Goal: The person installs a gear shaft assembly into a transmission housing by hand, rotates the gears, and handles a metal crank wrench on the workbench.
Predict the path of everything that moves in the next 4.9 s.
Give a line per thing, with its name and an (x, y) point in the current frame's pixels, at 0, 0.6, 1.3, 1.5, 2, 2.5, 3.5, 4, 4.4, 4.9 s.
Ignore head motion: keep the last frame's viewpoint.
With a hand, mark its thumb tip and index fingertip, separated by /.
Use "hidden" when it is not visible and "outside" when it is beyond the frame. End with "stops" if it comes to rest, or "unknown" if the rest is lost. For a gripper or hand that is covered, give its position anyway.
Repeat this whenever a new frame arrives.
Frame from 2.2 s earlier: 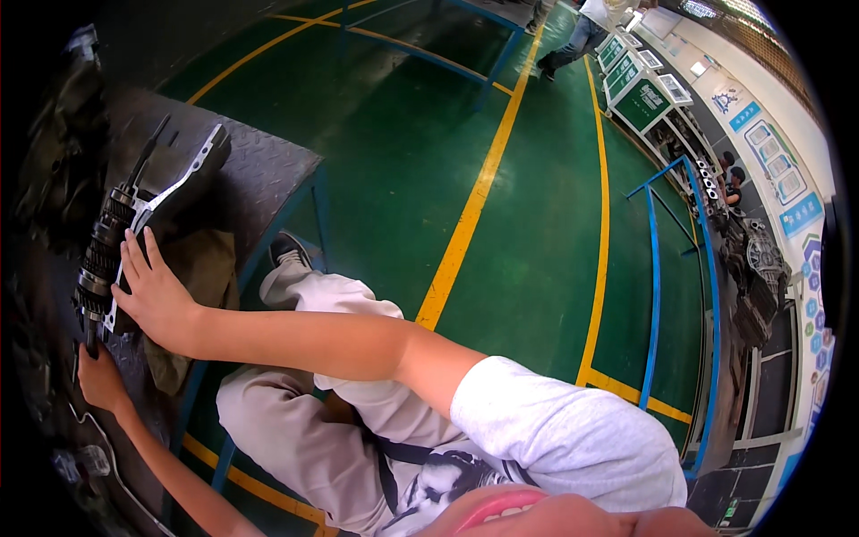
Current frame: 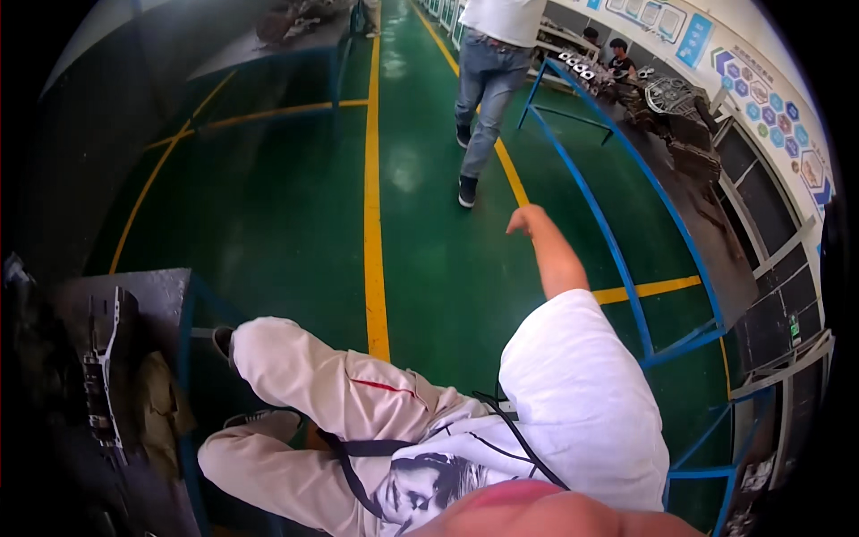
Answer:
gear shaft assembly: (97, 389) (97, 389) (97, 389) (97, 389) (97, 389) (101, 421) (103, 399) stops
left hand: outside outside outside outside (155, 513)/(150, 508) (138, 485)/(122, 485) (127, 455)/(126, 460) stops
right hand: (506, 229)/(515, 223) (528, 135)/(538, 143) (466, 228)/(473, 224) (410, 222)/(412, 215) (216, 293)/(200, 279) (100, 421)/(87, 409) (91, 404)/(84, 391) (91, 397)/(85, 389) (91, 398)/(86, 389) (92, 402)/(87, 396)

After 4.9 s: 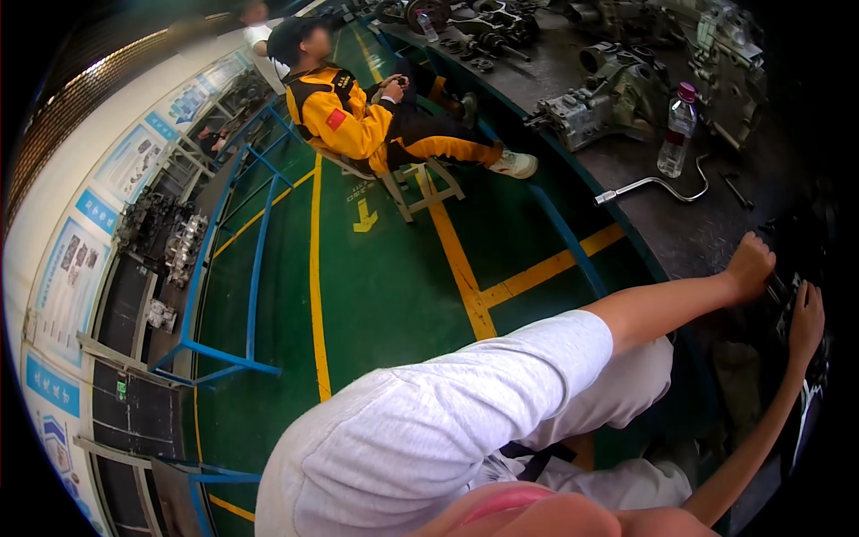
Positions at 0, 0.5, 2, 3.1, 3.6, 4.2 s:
gear shaft assembly: (796, 301) (793, 300) (793, 304) (804, 316) (798, 357) (798, 357)
left hand: (761, 273)/(760, 266) (761, 274)/(763, 261) (760, 277)/(760, 266) (759, 268)/(757, 262) (637, 172)/(618, 161) (636, 182)/(611, 180)

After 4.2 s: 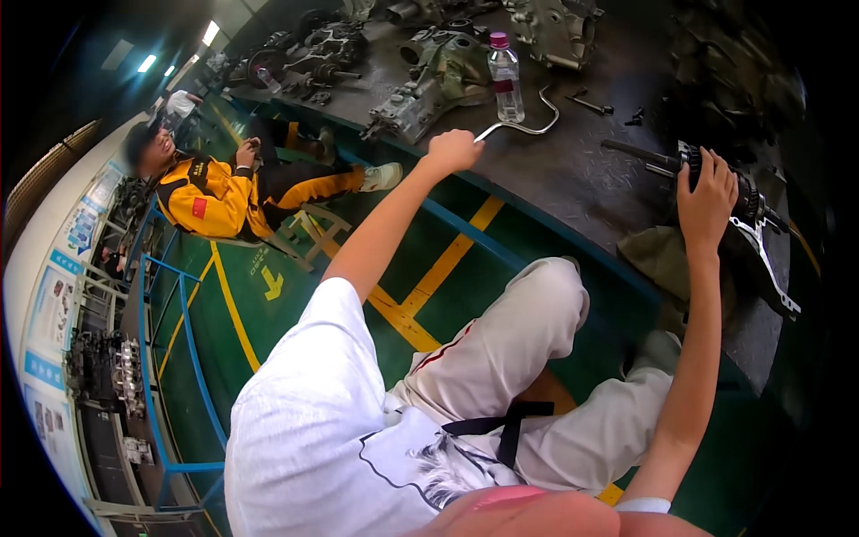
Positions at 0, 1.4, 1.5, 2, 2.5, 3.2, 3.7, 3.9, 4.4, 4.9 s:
metal crank wrench: (521, 129) (569, 267) (575, 282) (547, 313) (498, 260) (487, 305) (499, 252) (543, 253) (523, 246) (533, 252)
left hand: (486, 144)/(463, 153) (455, 276)/(456, 283) (464, 292)/(454, 295) (442, 293)/(433, 302) (441, 380)/(412, 380) (467, 371)/(449, 384) (244, 258)/(253, 256) (274, 236)/(281, 231) (445, 326)/(438, 325) (444, 332)/(453, 327)
right hand: (692, 165)/(707, 150) (634, 103)/(607, 110) (647, 115)/(633, 139) (662, 139)/(644, 205) (640, 179)/(626, 229) (437, 238)/(441, 293) (563, 164)/(545, 201) (562, 162)/(535, 198) (539, 156)/(519, 192) (544, 143)/(528, 178)

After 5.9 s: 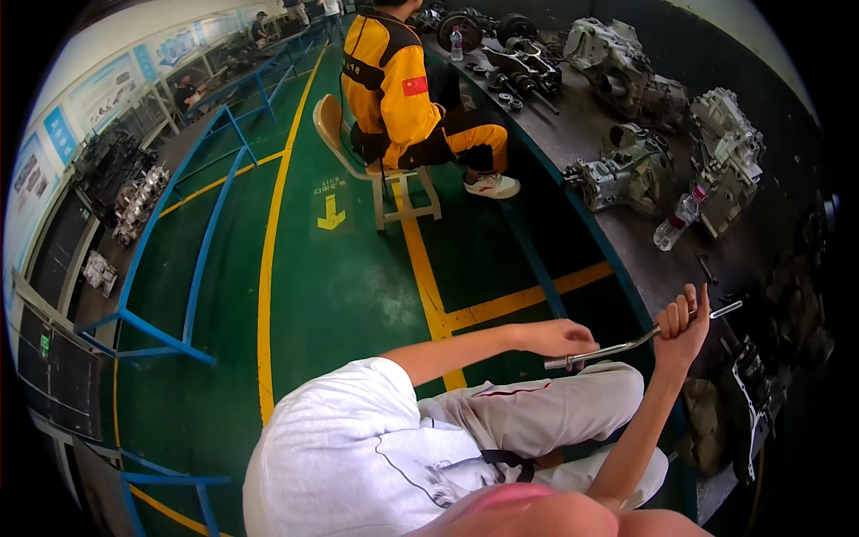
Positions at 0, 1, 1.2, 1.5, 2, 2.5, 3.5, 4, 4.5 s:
metal crank wrench: (644, 338) (668, 326) (672, 316) (666, 281) (660, 257) (655, 257) stops
left hand: (594, 346)/(591, 354) (617, 331)/(597, 337) (627, 316)/(606, 320) (625, 275)/(608, 276) (626, 253)/(608, 254) (627, 252)/(612, 251) (620, 243)/(612, 229) (606, 237)/(603, 227) (298, 359)/(299, 367)
right hand: (707, 286)/(693, 297) (709, 306)/(703, 307) (706, 310)/(708, 310) (723, 323)/(726, 317) (755, 375)/(762, 369) (752, 375)/(761, 373) (742, 356)/(757, 350) (742, 355)/(755, 346) (731, 358)/(749, 348)

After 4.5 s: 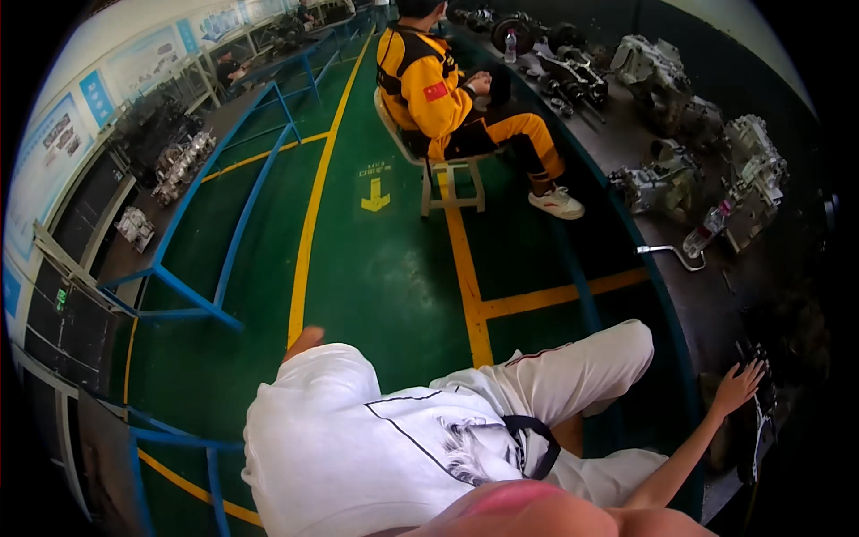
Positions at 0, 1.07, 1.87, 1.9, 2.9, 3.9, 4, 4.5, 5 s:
gear shaft assembly: (757, 379) (757, 379) (757, 379) (757, 379) (769, 371) (773, 368) (773, 379) stops
left hand: (353, 327)/(351, 335) (459, 266)/(456, 276) (729, 364)/(748, 338) (729, 358)/(746, 336) (736, 351)/(734, 348) (737, 339)/(737, 331) stops
right hand: (750, 373)/(767, 365) (781, 369)/(792, 370) (771, 374)/(774, 372) (771, 373)/(774, 370) (769, 373)/(773, 372) (776, 392)/(781, 377) (774, 402)/(781, 386) (776, 393)/(778, 396) (777, 391)/(780, 393)

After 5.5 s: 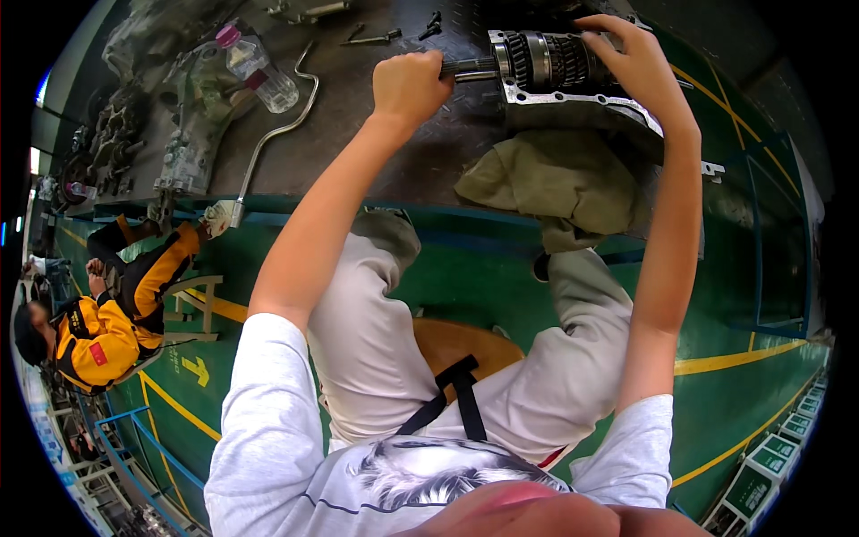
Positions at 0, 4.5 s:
left hand: (450, 72)/(434, 71) (433, 60)/(434, 78)

